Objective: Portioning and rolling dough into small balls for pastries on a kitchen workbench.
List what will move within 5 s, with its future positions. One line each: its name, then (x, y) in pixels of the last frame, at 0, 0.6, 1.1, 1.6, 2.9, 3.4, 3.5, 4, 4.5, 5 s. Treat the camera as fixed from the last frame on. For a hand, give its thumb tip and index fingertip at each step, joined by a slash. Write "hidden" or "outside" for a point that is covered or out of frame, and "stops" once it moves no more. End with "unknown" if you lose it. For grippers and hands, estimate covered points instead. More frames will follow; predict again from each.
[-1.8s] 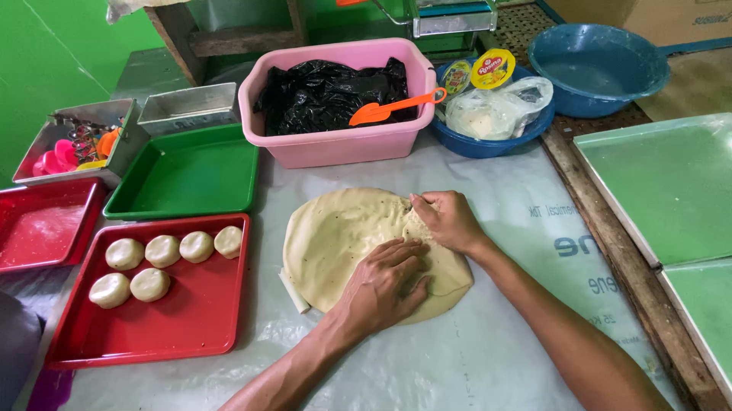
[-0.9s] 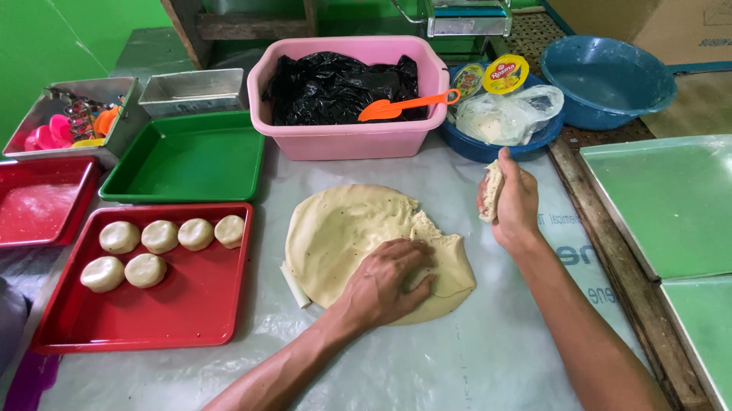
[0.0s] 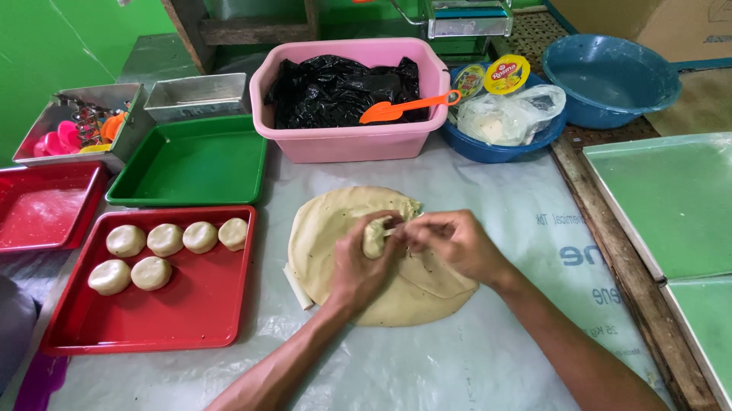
small piece of pale dough: (376, 236) (369, 240) (375, 242) (373, 239) (368, 235) (362, 234) (363, 234) (366, 248) (364, 243) (363, 238)
left hand: (407, 236)/(401, 214) (416, 240)/(388, 258) (385, 222)/(385, 260) (390, 231)/(392, 252) (403, 240)/(392, 222) (379, 239)/(388, 208) (378, 241)/(388, 210) (366, 217)/(389, 239) (378, 215)/(372, 258) (380, 218)/(375, 254)
right hand: (413, 233)/(402, 230) (421, 229)/(421, 217) (426, 218)/(423, 212) (422, 235)/(423, 220) (390, 254)/(386, 215) (406, 231)/(403, 222) (409, 231)/(404, 221) (409, 229)/(402, 226) (406, 232)/(399, 235) (407, 232)/(400, 235)

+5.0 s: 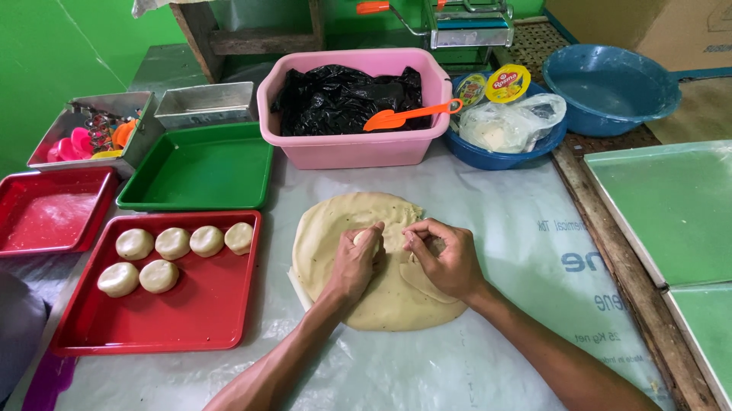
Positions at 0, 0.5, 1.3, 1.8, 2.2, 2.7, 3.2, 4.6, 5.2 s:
small piece of pale dough: (365, 241) (371, 237) (392, 230) (381, 231) (372, 243) (372, 237) (369, 238) (381, 249) (398, 239)
left hand: (382, 221)/(377, 256) (348, 211)/(377, 225) (412, 247)/(404, 228) (402, 236)/(394, 235) (410, 247)/(398, 257) (417, 259)/(393, 242) (397, 231)/(389, 267) (405, 252)/(388, 267) (400, 258)/(389, 241)
right hand: (408, 235)/(402, 238) (409, 235)/(402, 236) (419, 233)/(409, 234) (417, 233)/(407, 235) (415, 235)/(406, 237) (414, 236)/(405, 238) (411, 236)/(402, 238) (411, 237)/(401, 239) (398, 256)/(394, 226)

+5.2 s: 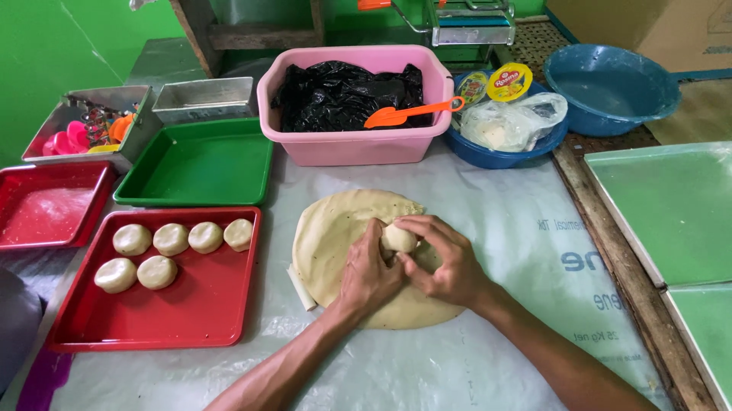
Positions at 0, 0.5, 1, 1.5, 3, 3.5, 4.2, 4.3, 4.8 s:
small piece of pale dough: (399, 237) (396, 224) (382, 237) (367, 258) (382, 251) (428, 243) (446, 240) (445, 240) (402, 235)
left hand: (401, 257)/(390, 240) (403, 235)/(388, 207) (399, 231)/(398, 218) (366, 246)/(380, 248) (363, 207)/(389, 237) (353, 207)/(404, 197) (391, 221)/(397, 230) (387, 220)/(397, 229) (390, 228)/(387, 207)
right hand: (400, 255)/(395, 225) (401, 245)/(413, 203) (407, 245)/(410, 201) (413, 244)/(405, 217) (382, 286)/(387, 229) (411, 232)/(403, 215) (420, 217)/(433, 260) (419, 216)/(432, 260) (404, 246)/(396, 206)

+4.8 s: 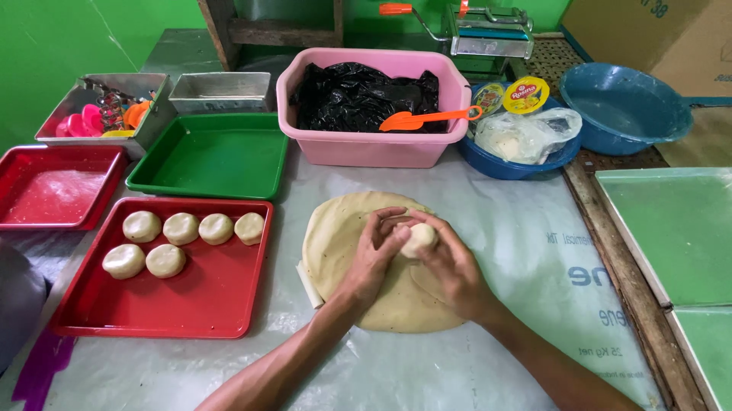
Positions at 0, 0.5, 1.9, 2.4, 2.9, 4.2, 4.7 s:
small piece of pale dough: (419, 239) (393, 243) (399, 246) (399, 245) (399, 247) (399, 246) (397, 232)
left hand: (408, 230)/(403, 209) (415, 230)/(423, 227) (415, 230)/(415, 233) (415, 231)/(420, 222) (412, 244)/(421, 223) (364, 201)/(423, 199) (375, 275)/(372, 183)
right hand: (422, 249)/(413, 209) (449, 221)/(448, 193) (412, 254)/(409, 245) (418, 253)/(421, 217) (429, 237)/(427, 213) (395, 234)/(386, 227) (384, 267)/(384, 185)

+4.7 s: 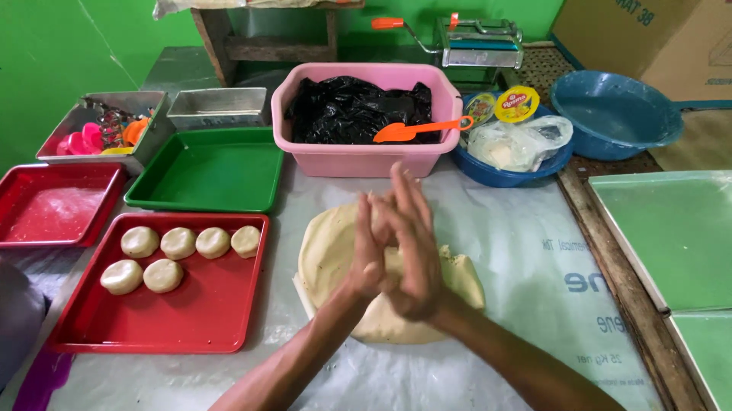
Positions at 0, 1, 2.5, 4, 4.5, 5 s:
small piece of pale dough: (389, 240) (409, 250) (413, 251) (407, 254) (451, 254) (420, 237)
left hand: (367, 283)/(366, 192) (384, 252)/(389, 169) (408, 253)/(389, 175) (399, 224)/(385, 164) (479, 310)/(445, 208) (442, 237)/(419, 207)
right hand: (373, 276)/(373, 194) (422, 207)/(398, 183) (419, 221)/(407, 188) (416, 226)/(380, 208) (474, 189)/(444, 165) (462, 194)/(419, 160)

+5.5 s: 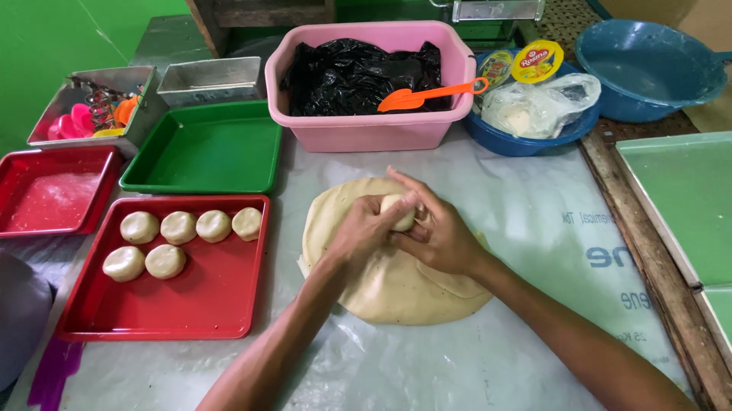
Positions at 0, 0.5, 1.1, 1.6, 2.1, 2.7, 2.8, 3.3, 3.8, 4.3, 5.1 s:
small piece of pale dough: (397, 212) (419, 220) (412, 221) (433, 221) (426, 226) (411, 229) (408, 229) (409, 227) (406, 229) (390, 218) (391, 224)
left hand: (417, 195)/(416, 220) (427, 224)/(401, 186) (421, 222)/(398, 178) (411, 203)/(402, 198) (431, 224)/(426, 207) (423, 223)/(411, 198) (417, 218)/(404, 191) (426, 235)/(400, 180) (407, 210)/(400, 184) (423, 220)/(414, 190) (431, 237)/(421, 224)
right hand: (382, 246)/(389, 170) (398, 235)/(403, 172) (395, 238)/(390, 200) (403, 222)/(422, 206) (404, 225)/(408, 215) (391, 233)/(389, 214) (388, 239)/(385, 209) (391, 232)/(384, 205) (386, 253)/(386, 228) (391, 238)/(385, 201) (395, 233)/(374, 213)

